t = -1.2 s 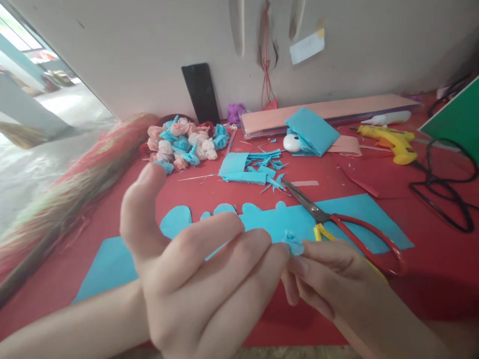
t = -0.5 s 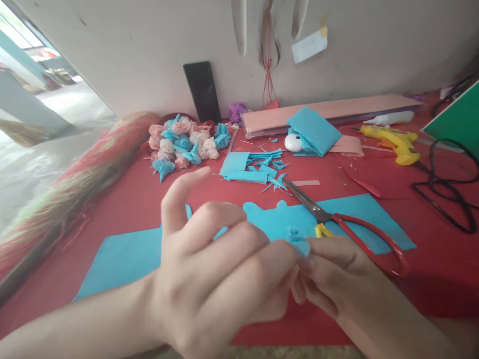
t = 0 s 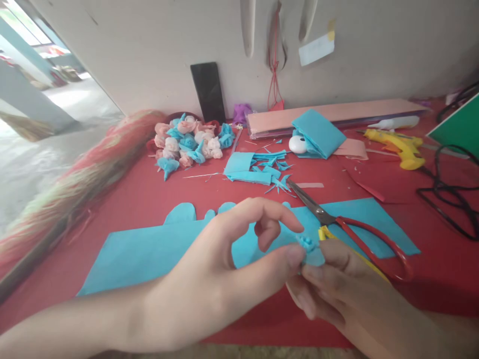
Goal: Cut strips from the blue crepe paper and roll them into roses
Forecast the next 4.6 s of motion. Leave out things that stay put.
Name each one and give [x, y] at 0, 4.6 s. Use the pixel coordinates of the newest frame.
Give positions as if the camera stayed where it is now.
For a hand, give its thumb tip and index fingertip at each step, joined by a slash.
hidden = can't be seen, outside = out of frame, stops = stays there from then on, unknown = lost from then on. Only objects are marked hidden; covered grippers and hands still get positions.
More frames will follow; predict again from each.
blue crepe paper rose: [310, 249] [301, 258]
right hand: [290, 258]/[309, 311] [284, 265]/[320, 312]

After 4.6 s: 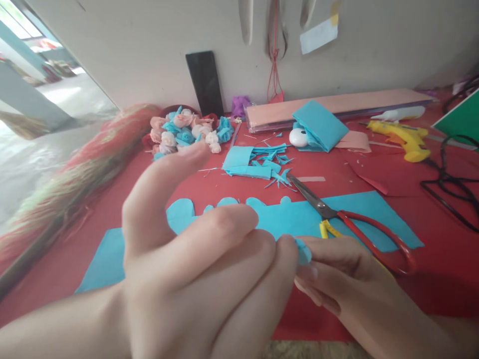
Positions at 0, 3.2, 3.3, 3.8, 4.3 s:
right hand: [285, 261]/[323, 308] [286, 262]/[302, 303] [286, 264]/[308, 306] [301, 259]/[307, 290] [304, 288]/[316, 264]

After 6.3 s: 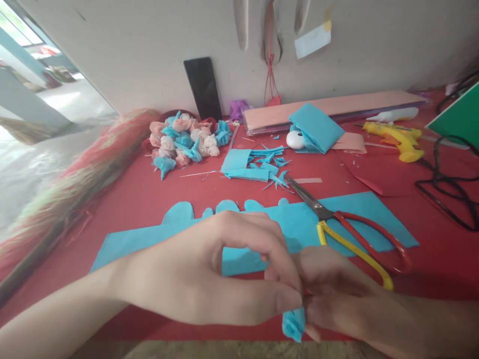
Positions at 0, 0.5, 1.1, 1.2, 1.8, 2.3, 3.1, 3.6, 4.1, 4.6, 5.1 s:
blue crepe paper rose: [293, 323] [284, 314] [284, 305] [285, 303] [292, 289] [299, 275] [304, 286] [301, 259] [298, 254] [298, 258] [294, 247]
left hand: [298, 302]/[292, 320] [289, 299]/[286, 306] [289, 291]/[287, 304] [291, 290]/[288, 300] [301, 266]/[308, 285] [286, 278]/[324, 267] unknown
right hand: [293, 318]/[300, 322] [292, 304]/[284, 315] [291, 296]/[291, 303] [291, 294]/[292, 299] [279, 266]/[297, 284] [279, 267]/[285, 285] [287, 281]/[299, 299] [299, 255]/[297, 288] [308, 274]/[318, 295] [303, 262]/[305, 283] [307, 246]/[288, 243]

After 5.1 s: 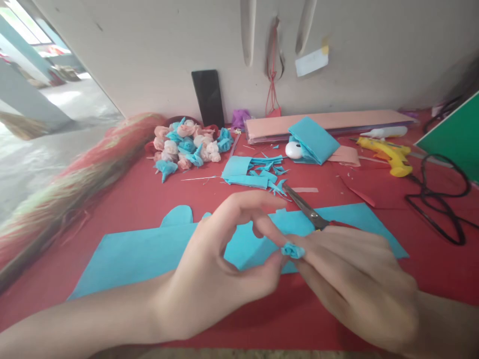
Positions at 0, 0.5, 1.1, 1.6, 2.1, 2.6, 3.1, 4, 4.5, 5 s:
blue crepe paper rose: [293, 251] [311, 222] [298, 214] [289, 265] [283, 282] [274, 257] [271, 247] [285, 189] stops
left hand: [274, 253]/[288, 210] [274, 241]/[286, 199] [264, 207]/[276, 207] [281, 272]/[316, 223] [277, 282]/[329, 268] [267, 259]/[295, 226] [261, 247]/[285, 228] [247, 205]/[254, 209] [249, 213]/[252, 214] [248, 211]/[250, 217]
right hand: [304, 251]/[287, 248] [309, 219]/[301, 242] [293, 220]/[290, 242] [286, 286]/[305, 322] [292, 300]/[304, 328] [289, 270]/[294, 291] [293, 252]/[284, 263] [281, 195]/[284, 214] [284, 195]/[287, 212] [285, 194]/[285, 211]

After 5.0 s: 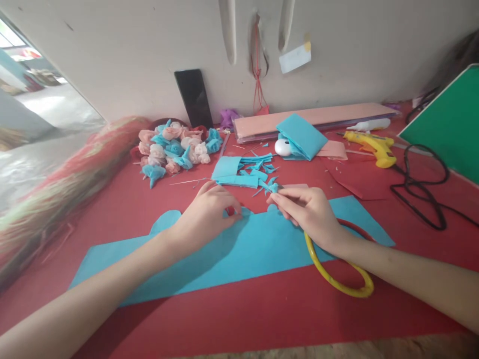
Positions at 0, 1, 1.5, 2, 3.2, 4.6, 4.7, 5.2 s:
blue crepe paper rose: [272, 186] [291, 272] [295, 268] [277, 260] [274, 256] [274, 257] [274, 257] [270, 249]
blue crepe paper petal: [243, 211] [263, 238] [271, 246] [276, 238] [272, 246] [272, 247] [272, 247] [270, 238]
left hand: [237, 213]/[239, 219] [246, 232]/[259, 239] [259, 244]/[293, 240] [266, 242]/[292, 248] [265, 253]/[293, 250] [270, 262]/[290, 266] [271, 262]/[289, 262] [267, 255]/[283, 260]
right hand: [271, 195]/[272, 211] [286, 253]/[259, 256] [296, 267]/[270, 263] [279, 250]/[270, 259] [276, 240]/[267, 227] [273, 246]/[271, 252] [272, 247]/[273, 254] [272, 240]/[270, 252]

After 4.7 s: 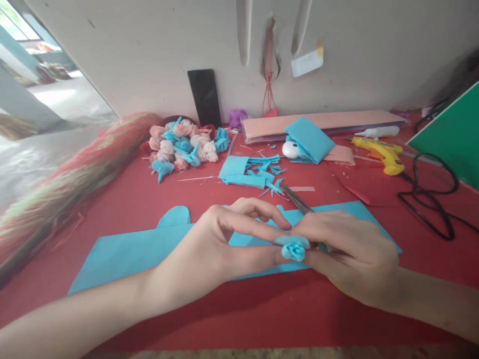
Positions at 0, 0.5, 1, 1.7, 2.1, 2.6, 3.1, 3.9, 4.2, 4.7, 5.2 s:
blue crepe paper rose: [293, 250] [290, 242] [276, 237] [270, 247] [273, 254] [276, 252] [291, 236] [285, 253] [285, 249] [286, 253] [279, 248]
blue crepe paper petal: [292, 240] [290, 232] [277, 228] [274, 240] [278, 248] [280, 250] [288, 229] [282, 246] [283, 242] [285, 246] [277, 241]
left hand: [289, 255]/[311, 255] [286, 248]/[307, 252] [281, 245]/[284, 241] [266, 258]/[279, 255] [269, 270]/[280, 272] [277, 265]/[289, 264] [285, 243]/[296, 243] [296, 263]/[291, 272] [297, 265]/[292, 270] [289, 272]/[287, 273] [280, 259]/[266, 264]
right hand: [296, 239]/[290, 248] [293, 233]/[288, 246] [292, 231]/[291, 249] [297, 258]/[291, 277] [275, 274]/[286, 285] [278, 277]/[290, 282] [282, 251]/[283, 257] [280, 290]/[291, 281] [275, 285]/[294, 278] [273, 281]/[296, 292] [271, 272]/[296, 286]

